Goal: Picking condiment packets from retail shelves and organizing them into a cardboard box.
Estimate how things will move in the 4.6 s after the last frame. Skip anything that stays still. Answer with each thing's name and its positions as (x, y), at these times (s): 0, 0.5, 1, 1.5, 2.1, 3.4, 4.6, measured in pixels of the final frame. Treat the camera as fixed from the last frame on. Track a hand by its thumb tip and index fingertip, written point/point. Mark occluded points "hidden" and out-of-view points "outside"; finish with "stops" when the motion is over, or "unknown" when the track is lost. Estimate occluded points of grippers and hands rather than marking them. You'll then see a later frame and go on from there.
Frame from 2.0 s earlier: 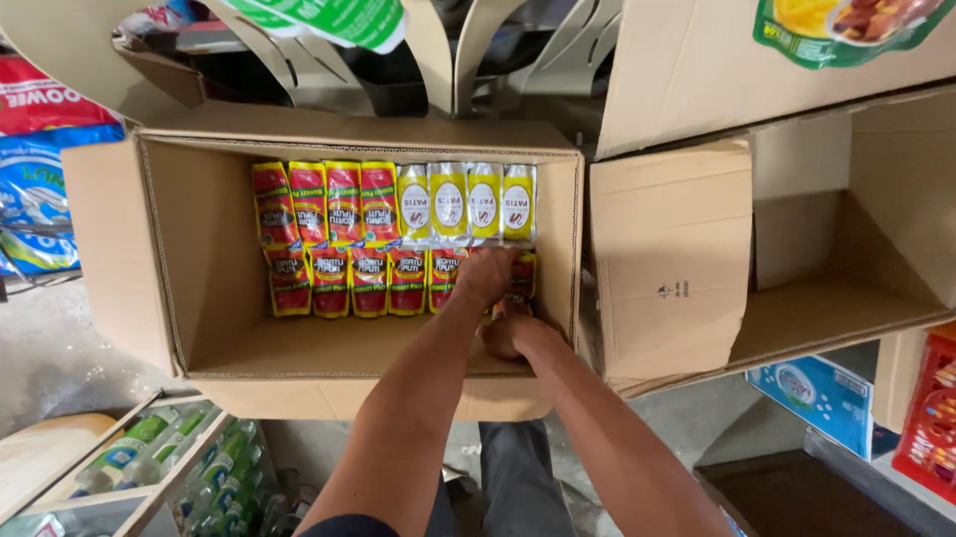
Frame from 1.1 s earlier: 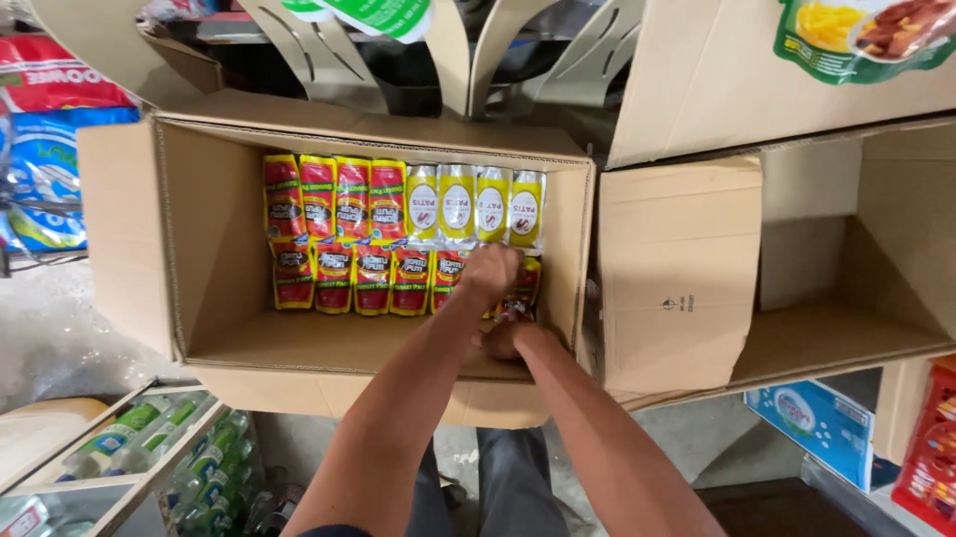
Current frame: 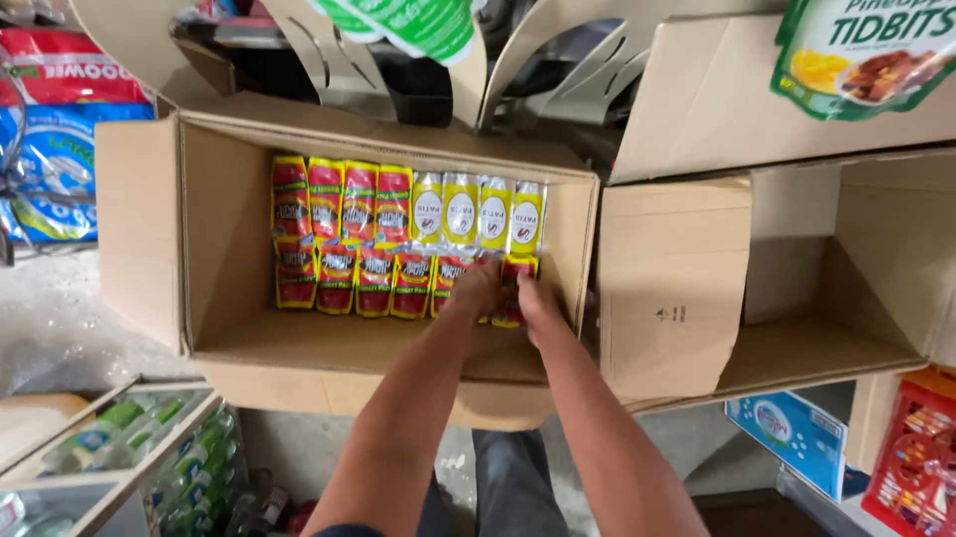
red and yellow Datu Puti soy sauce pouch: (515, 286) (520, 309) stops
left hand: (513, 293)/(492, 277) (508, 284)/(497, 275) (331, 319)/(335, 316) outside unknown
right hand: (520, 282)/(506, 284) (506, 295)/(522, 274) (388, 299)/(397, 269) (29, 386)/(114, 278) unknown

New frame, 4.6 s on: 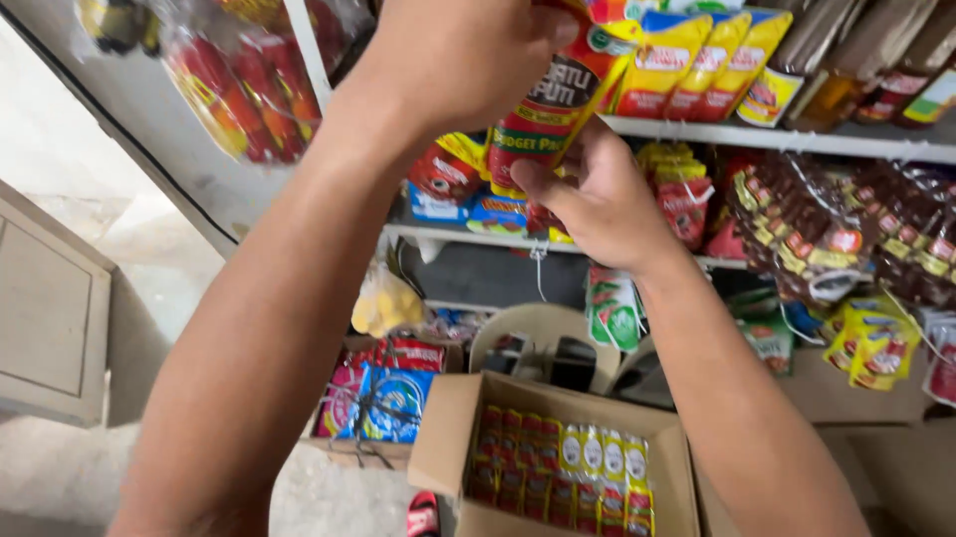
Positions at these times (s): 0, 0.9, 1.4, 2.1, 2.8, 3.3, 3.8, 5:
red and yellow Datu Puti soy sauce pouch: (556, 97) (631, 403) (635, 466) (638, 502) (631, 531) (642, 523) outside (632, 534)
left hand: (576, 48)/(579, 29) (641, 385)/(632, 383) (628, 457)/(632, 453) (630, 485)/(626, 498) (623, 520)/(621, 517) (620, 526)/(608, 492) outside/(618, 534) (611, 520)/(604, 519)
right hand: (517, 169)/(527, 119) (625, 420)/(615, 405) (636, 475)/(627, 466) (644, 522)/(640, 517) outside (643, 528)/(641, 510) outside/(651, 533) outside

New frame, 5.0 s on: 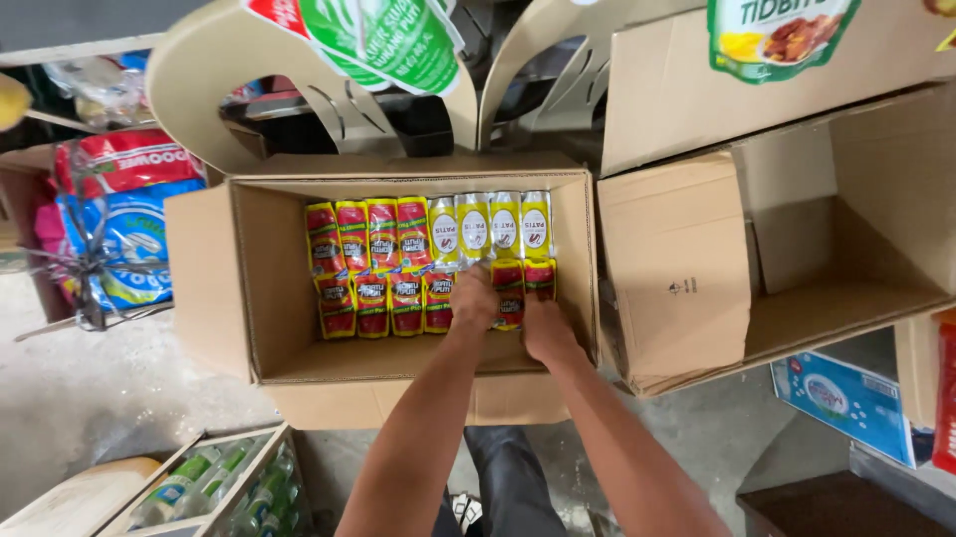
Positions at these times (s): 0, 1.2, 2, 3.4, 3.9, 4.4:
left hand: (483, 281)/(477, 279) outside unknown
right hand: (530, 322)/(530, 310) outside unknown

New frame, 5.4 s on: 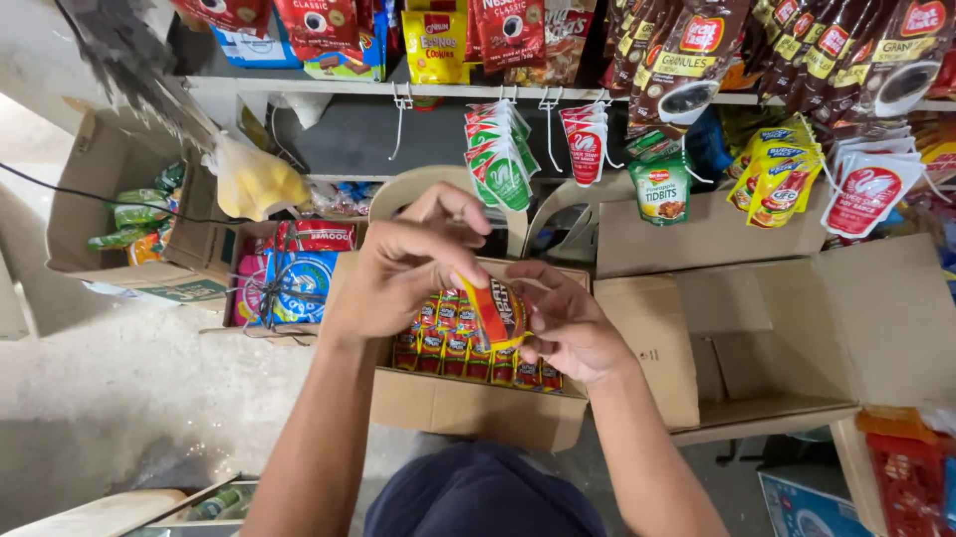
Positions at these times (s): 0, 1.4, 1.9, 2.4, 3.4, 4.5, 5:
red and yellow Datu Puti soy sauce pouch: (527, 370) (527, 370) (527, 370) (527, 370) (552, 372) stops
red and yellow Datu Puti soy sauce pouch: (497, 310) (521, 328) (524, 361) (526, 375) stops
left hand: (477, 284)/(486, 285) (511, 317)/(514, 312) (516, 352)/(520, 353) (528, 380)/(512, 378) (526, 374)/(519, 371) (523, 374)/(523, 368) (529, 369)/(525, 363)
right hand: (534, 327)/(513, 290) (530, 322)/(532, 308) (534, 356)/(535, 347) (532, 389)/(531, 380) (551, 383)/(557, 387) (548, 377)/(553, 369) (546, 367)/(545, 357)

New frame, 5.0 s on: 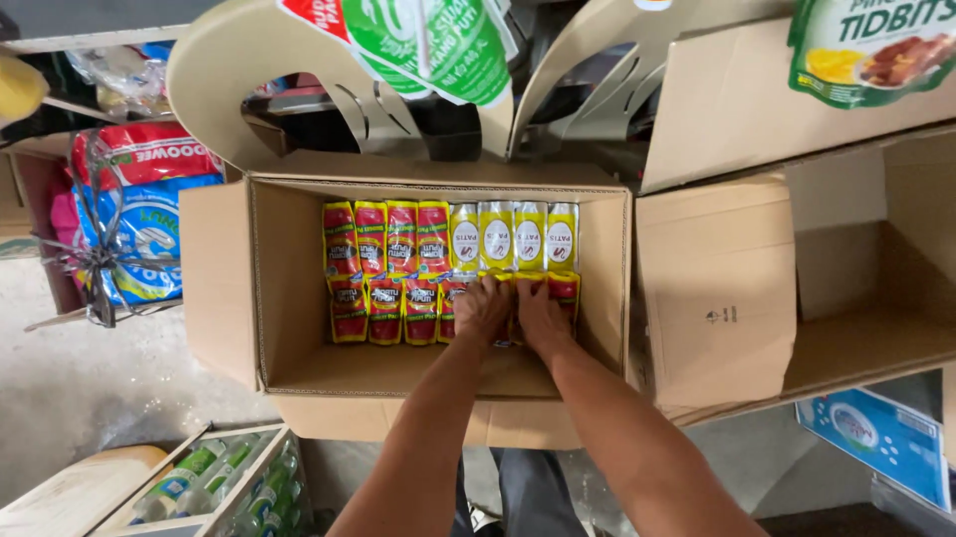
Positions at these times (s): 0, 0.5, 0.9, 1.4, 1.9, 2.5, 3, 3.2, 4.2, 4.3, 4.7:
red and yellow Datu Puti soy sauce pouch: (530, 295) (515, 323) stops
red and yellow Datu Puti soy sauce pouch: (500, 306) (479, 322) stops
left hand: (505, 301)/(499, 291) (488, 319)/(476, 291) (456, 357)/(438, 347) unknown
right hand: (528, 300)/(526, 284) (532, 317)/(544, 303) (488, 330)/(493, 321) outside unknown

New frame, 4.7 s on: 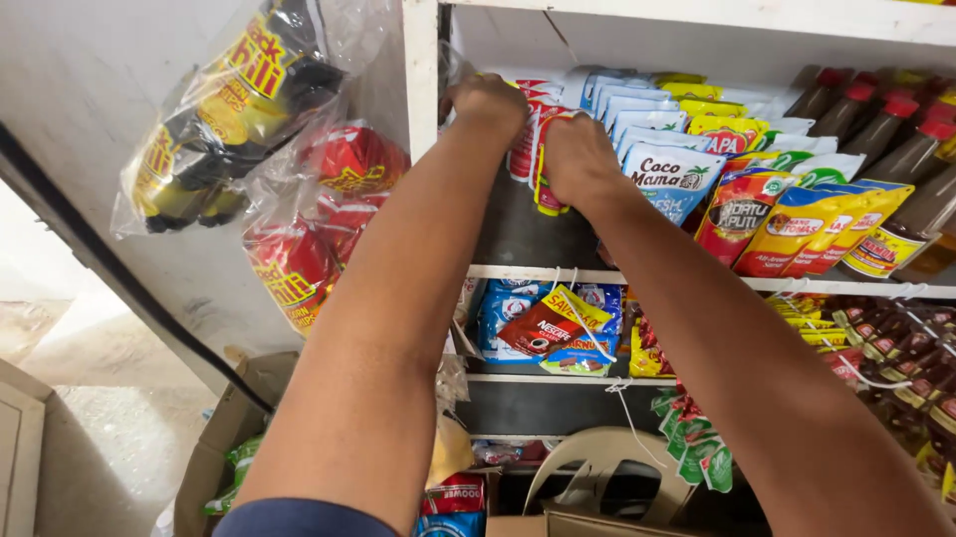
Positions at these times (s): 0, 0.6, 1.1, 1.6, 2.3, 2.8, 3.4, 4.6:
red and yellow Datu Puti soy sauce pouch: (550, 167) (538, 202) (607, 179) (913, 469) outside outside outside outside
left hand: (506, 134)/(502, 100) (538, 163)/(537, 126) (576, 145)/(559, 130) outside/(914, 378) outside outside outside outside
right hand: (556, 168)/(561, 148) (566, 133)/(567, 126) (678, 131)/(684, 126) outside/(942, 410) outside outside outside outside

